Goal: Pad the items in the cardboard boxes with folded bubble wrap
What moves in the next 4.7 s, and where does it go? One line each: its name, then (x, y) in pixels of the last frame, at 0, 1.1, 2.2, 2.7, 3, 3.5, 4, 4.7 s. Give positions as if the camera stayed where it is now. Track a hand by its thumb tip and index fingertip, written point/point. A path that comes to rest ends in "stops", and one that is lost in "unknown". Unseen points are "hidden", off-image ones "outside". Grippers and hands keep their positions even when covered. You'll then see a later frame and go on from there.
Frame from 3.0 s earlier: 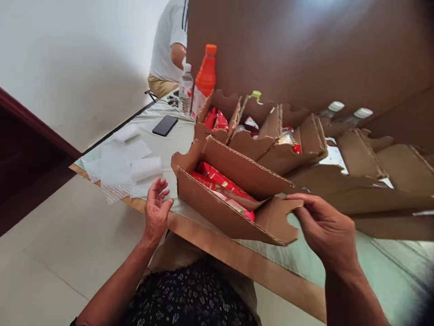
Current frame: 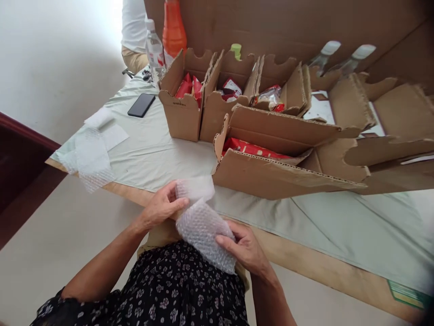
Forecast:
bubble wrap strip: (202, 225) (203, 187) (184, 201) (180, 176) (180, 177) (179, 177) (178, 181) (183, 186)
left hand: (190, 200)/(191, 188) (190, 194)/(195, 181) (178, 183)/(183, 172) (171, 198)/(172, 178) (167, 201)/(175, 193) (173, 210)/(176, 204) (167, 198)/(170, 192) (175, 193)/(175, 184)
right hand: (216, 236)/(212, 236) (223, 206)/(218, 199) (192, 245)/(190, 253) (196, 195)/(190, 188) (197, 205)/(192, 199) (194, 205)/(187, 204) (187, 202)/(186, 193) (187, 204)/(184, 196)

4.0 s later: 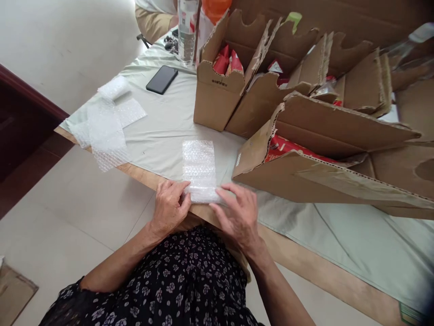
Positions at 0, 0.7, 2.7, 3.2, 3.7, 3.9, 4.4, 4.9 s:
cardboard box with red and pink snack packets: (329, 158) (329, 158) (340, 168) (338, 166) (348, 161) (318, 165) (380, 203) (267, 179)
bubble wrap strip: (199, 174) (204, 179) (392, 176) (336, 168) (293, 163) stops
left hand: (186, 191)/(190, 184) (196, 186)/(196, 176) (282, 183)/(304, 186) (282, 179)/(304, 184) (265, 177)/(261, 129) (272, 186)/(257, 148) (296, 220)/(275, 176) (225, 199)/(209, 170)
right hand: (210, 199)/(210, 189) (208, 200)/(205, 190) outside unknown

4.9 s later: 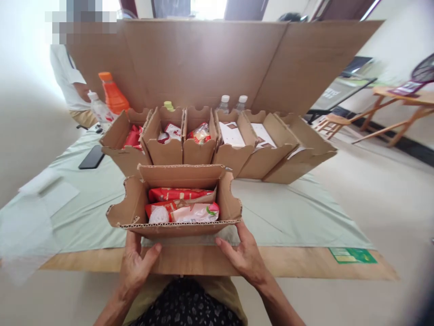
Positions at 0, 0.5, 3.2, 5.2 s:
cardboard box with red and pink snack packets: (180, 204) (171, 207) (181, 200) (316, 188)
cardboard box with white carton: (304, 150) (298, 151) (92, 152) (136, 164)
left hand: (157, 238)/(143, 216) (159, 233)/(151, 227) (92, 177)/(79, 165) (314, 272)/(300, 217)
right hand: (219, 233)/(225, 205) (304, 160)/(304, 151) (55, 92)/(78, 114) (380, 187)/(326, 167)

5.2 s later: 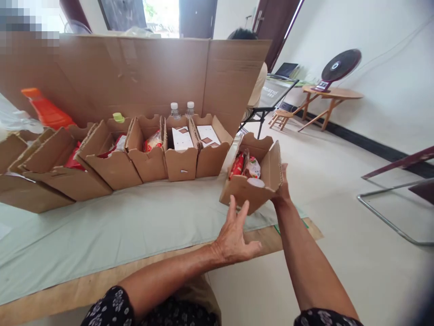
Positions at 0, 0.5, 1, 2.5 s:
cardboard box with red and pink snack packets: (252, 174) (258, 162) (242, 145) (239, 144)
left hand: (255, 247)/(243, 202) (202, 227)/(208, 215) (203, 231)/(210, 218) (146, 246)/(147, 228)
right hand: (286, 165)/(258, 156) (253, 186)/(256, 177) (237, 167)/(238, 162) (232, 195)/(237, 186)

